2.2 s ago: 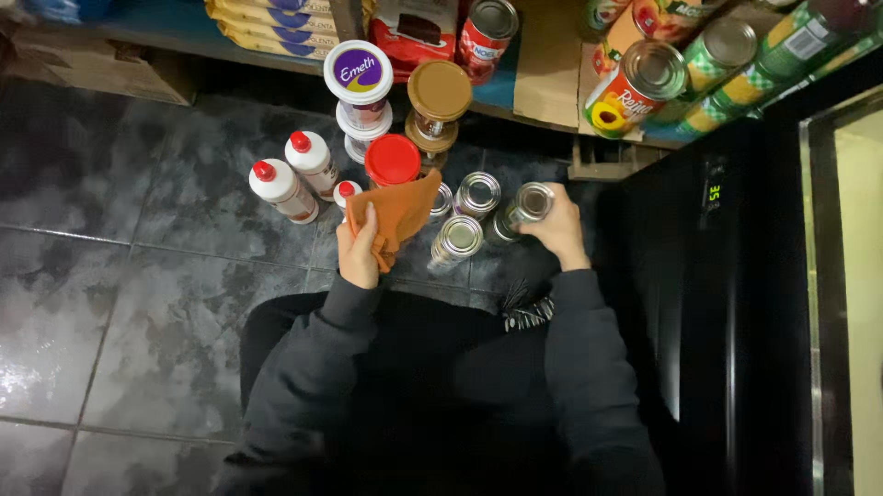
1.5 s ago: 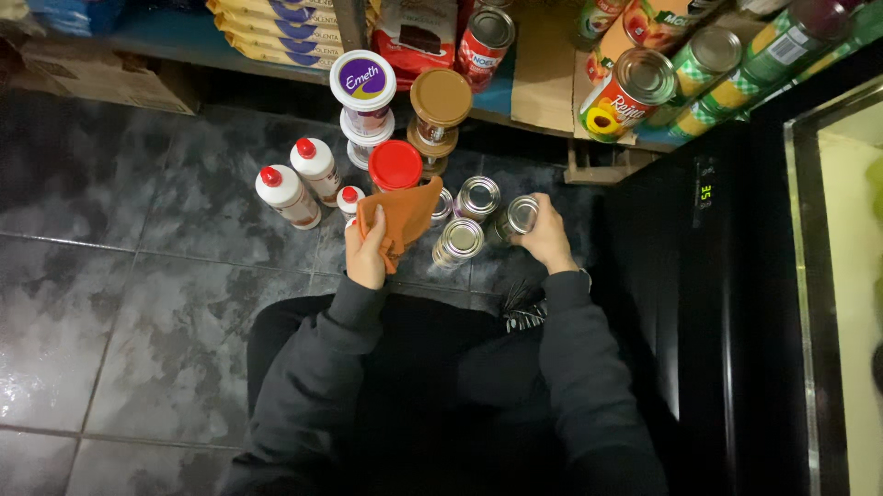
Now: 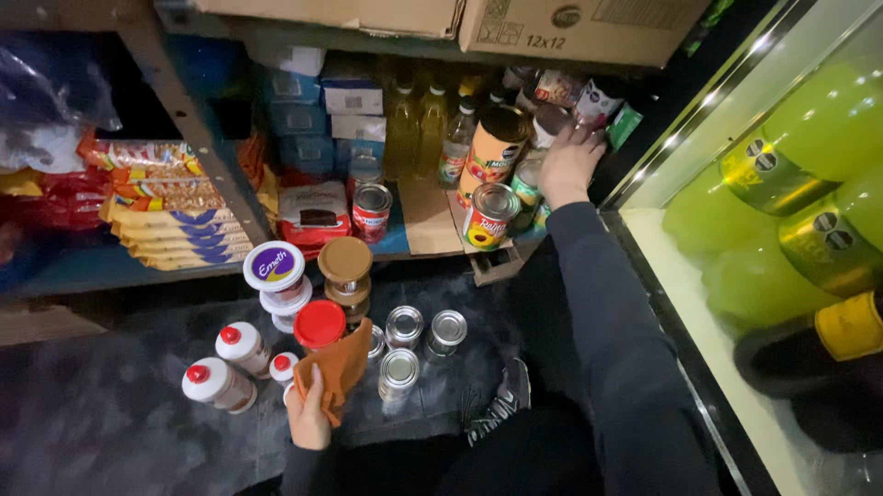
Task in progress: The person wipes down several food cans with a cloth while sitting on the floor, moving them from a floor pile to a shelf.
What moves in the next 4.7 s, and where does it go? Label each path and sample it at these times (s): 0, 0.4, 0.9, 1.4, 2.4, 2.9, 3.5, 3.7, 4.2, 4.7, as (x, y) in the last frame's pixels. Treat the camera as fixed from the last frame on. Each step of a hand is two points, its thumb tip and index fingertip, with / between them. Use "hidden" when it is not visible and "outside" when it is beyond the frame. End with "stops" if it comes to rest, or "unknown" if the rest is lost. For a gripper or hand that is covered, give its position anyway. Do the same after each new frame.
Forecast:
orange cloth: (338, 368) (338, 374) (337, 371) (342, 370) (358, 370) (364, 364) (406, 383) (405, 396) (398, 413) (401, 416)
green and yellow labelled can: hidden hidden hidden hidden (430, 342) (407, 363) (418, 359) (421, 357) (425, 370) (423, 368)
left hand: (317, 368)/(327, 374) (319, 372)/(327, 395) (319, 372)/(328, 399) (315, 370)/(322, 360) (330, 359)/(325, 351) (345, 377)/(353, 379) (389, 405)/(396, 360) (400, 395)/(380, 364) (413, 392)/(389, 366) (407, 380)/(396, 361)
right hand: (528, 167)/(575, 120) (557, 161)/(596, 115) (560, 164)/(595, 115) (554, 167)/(591, 113) (447, 319)/(431, 323) (403, 393)/(414, 339) (442, 347)/(417, 338) (430, 357)/(409, 343) (444, 365)/(406, 332) (439, 354)/(409, 339)

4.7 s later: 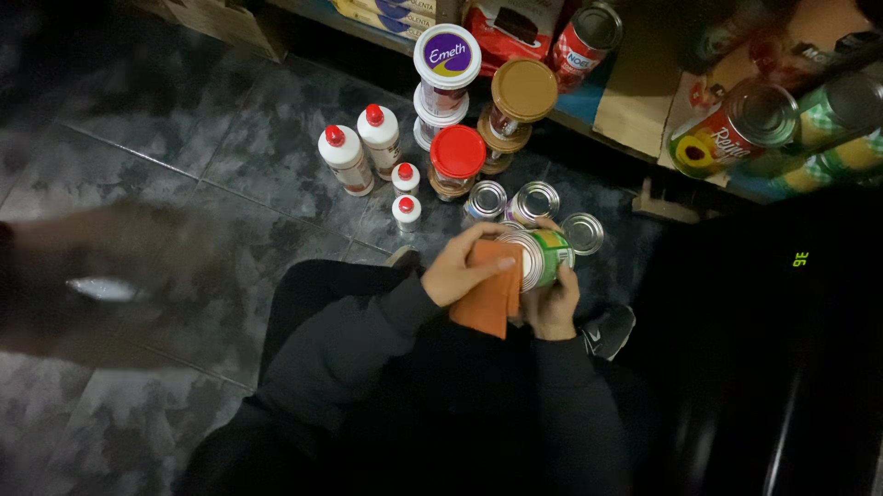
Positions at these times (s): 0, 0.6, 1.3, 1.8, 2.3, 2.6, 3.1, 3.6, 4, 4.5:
orange cloth: (488, 288) (490, 309) (504, 296) (504, 298) (507, 304) (487, 314) (487, 308) (492, 315) (493, 310) (499, 314)
left hand: (514, 259)/(512, 234) (519, 278)/(513, 237) (505, 246)/(510, 231) (509, 249)/(509, 235) (512, 259)/(506, 240) (518, 286)/(521, 236) (516, 280)/(518, 236) (519, 291)/(519, 239) (514, 276)/(518, 238) (518, 287)/(517, 239)
right hand: (564, 255)/(538, 220) (551, 263)/(529, 215) (553, 252)/(528, 217) (548, 264)/(528, 216) (549, 263)/(525, 214) (562, 258)/(539, 212) (562, 249)/(544, 222) (565, 264)/(540, 223) stops

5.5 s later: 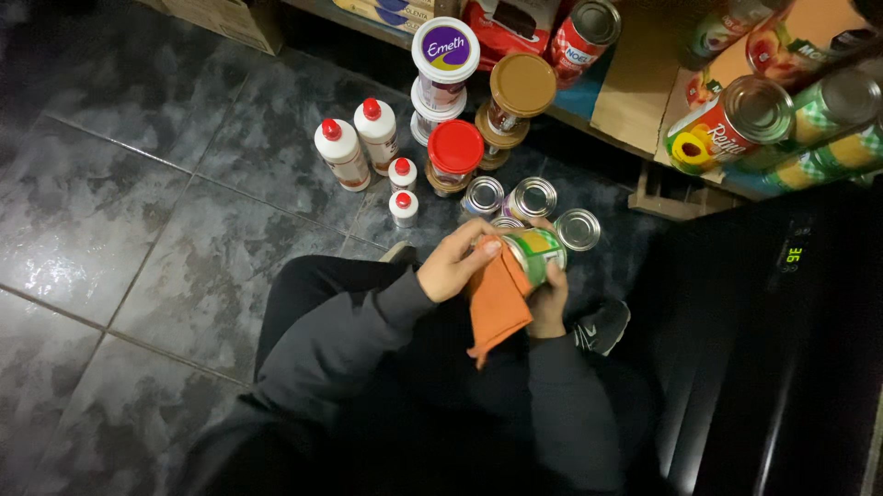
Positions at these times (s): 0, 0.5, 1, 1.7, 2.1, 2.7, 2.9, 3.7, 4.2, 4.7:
left hand: (505, 252)/(505, 237) (511, 260)/(510, 237) (517, 287)/(511, 239) (510, 269)/(515, 239) (511, 268)/(514, 239) (520, 285)/(514, 239) (504, 248)/(506, 237) (510, 279)/(505, 239) (516, 285)/(510, 236) (515, 286)/(514, 237)

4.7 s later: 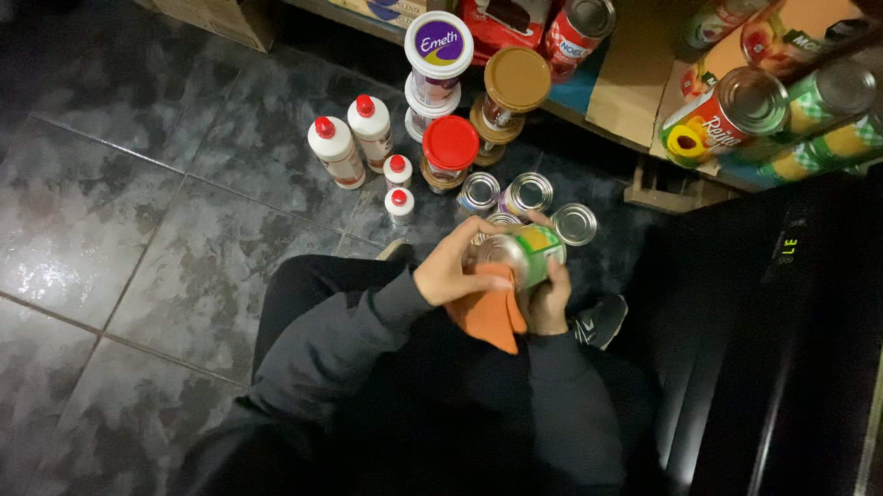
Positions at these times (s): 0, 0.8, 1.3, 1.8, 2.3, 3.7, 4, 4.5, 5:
orange cloth: (487, 309) (474, 218) (487, 204) (484, 211) (477, 216) (510, 236) (505, 251) (503, 252) (502, 244)
green and yellow labelled can: (526, 256) (506, 247) (520, 254) (508, 253) (510, 246) (526, 258) (542, 244) stops
left hand: (511, 281)/(509, 232) (459, 223)/(479, 220) (477, 250)/(508, 228) (472, 236)/(500, 219) (473, 212)/(483, 209) (512, 300)/(522, 238) (509, 286)/(518, 247) (496, 279)/(515, 247) (497, 279)/(513, 246)
right hand: (553, 259)/(534, 211) (475, 274)/(545, 228) (528, 247)/(503, 227) (498, 263)/(501, 246) (472, 258)/(551, 235) (487, 274)/(537, 211) (519, 274)/(557, 230) (510, 266)/(551, 225) (514, 274)/(553, 228)

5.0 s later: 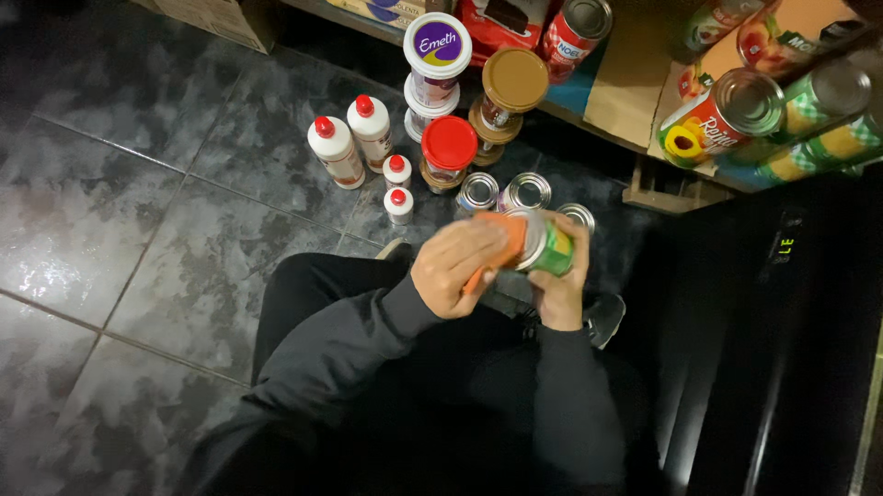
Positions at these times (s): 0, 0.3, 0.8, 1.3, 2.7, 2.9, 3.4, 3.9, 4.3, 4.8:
left hand: (496, 276)/(512, 244) (495, 275)/(509, 245) (496, 269)/(513, 240) (496, 267)/(510, 241) (493, 259)/(510, 238) (496, 264)/(512, 243) (492, 256)/(511, 236) (498, 265)/(514, 242) (494, 260)/(512, 234) (497, 271)/(516, 246)

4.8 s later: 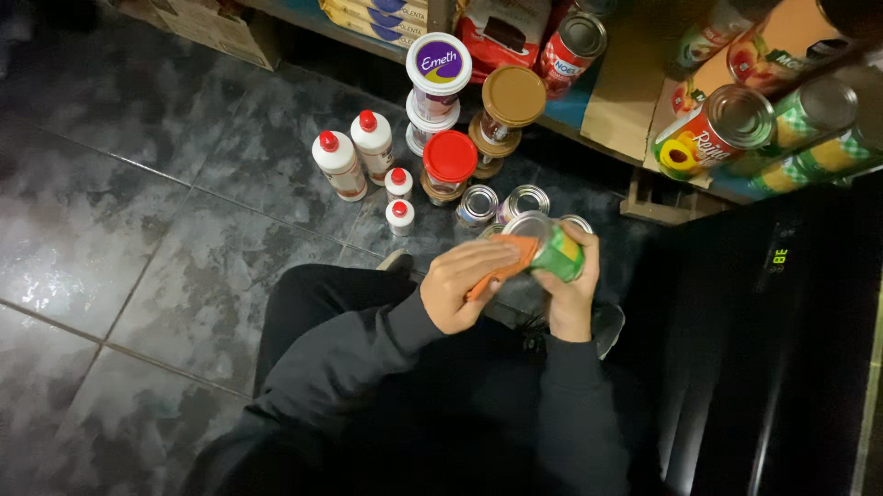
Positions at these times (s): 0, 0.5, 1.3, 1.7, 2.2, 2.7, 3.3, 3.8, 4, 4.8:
orange cloth: (508, 259) (492, 275) (496, 275) (498, 276) (504, 276) (503, 287) (506, 288) (506, 287) (506, 285) (507, 276)
green and yellow labelled can: (549, 249) (537, 256) (537, 266) (540, 266) (553, 262) (546, 256) (555, 258) (541, 262) (552, 254) (562, 248)
left hand: (499, 277)/(517, 253) (514, 315)/(532, 271) (537, 305)/(532, 254) (532, 303)/(530, 253) (519, 292)/(532, 252) (516, 298)/(532, 254) (515, 298)/(533, 257) (514, 292)/(530, 248) (514, 289)/(532, 249) (502, 282)/(531, 250)
right hand: (523, 275)/(560, 233) (536, 291)/(552, 237) (528, 294)/(544, 242) (519, 296)/(546, 241) (529, 294)/(562, 243) (521, 283)/(562, 240) (524, 293)/(566, 243) (509, 289)/(552, 242) (520, 284)/(561, 242) (565, 268)/(574, 231)

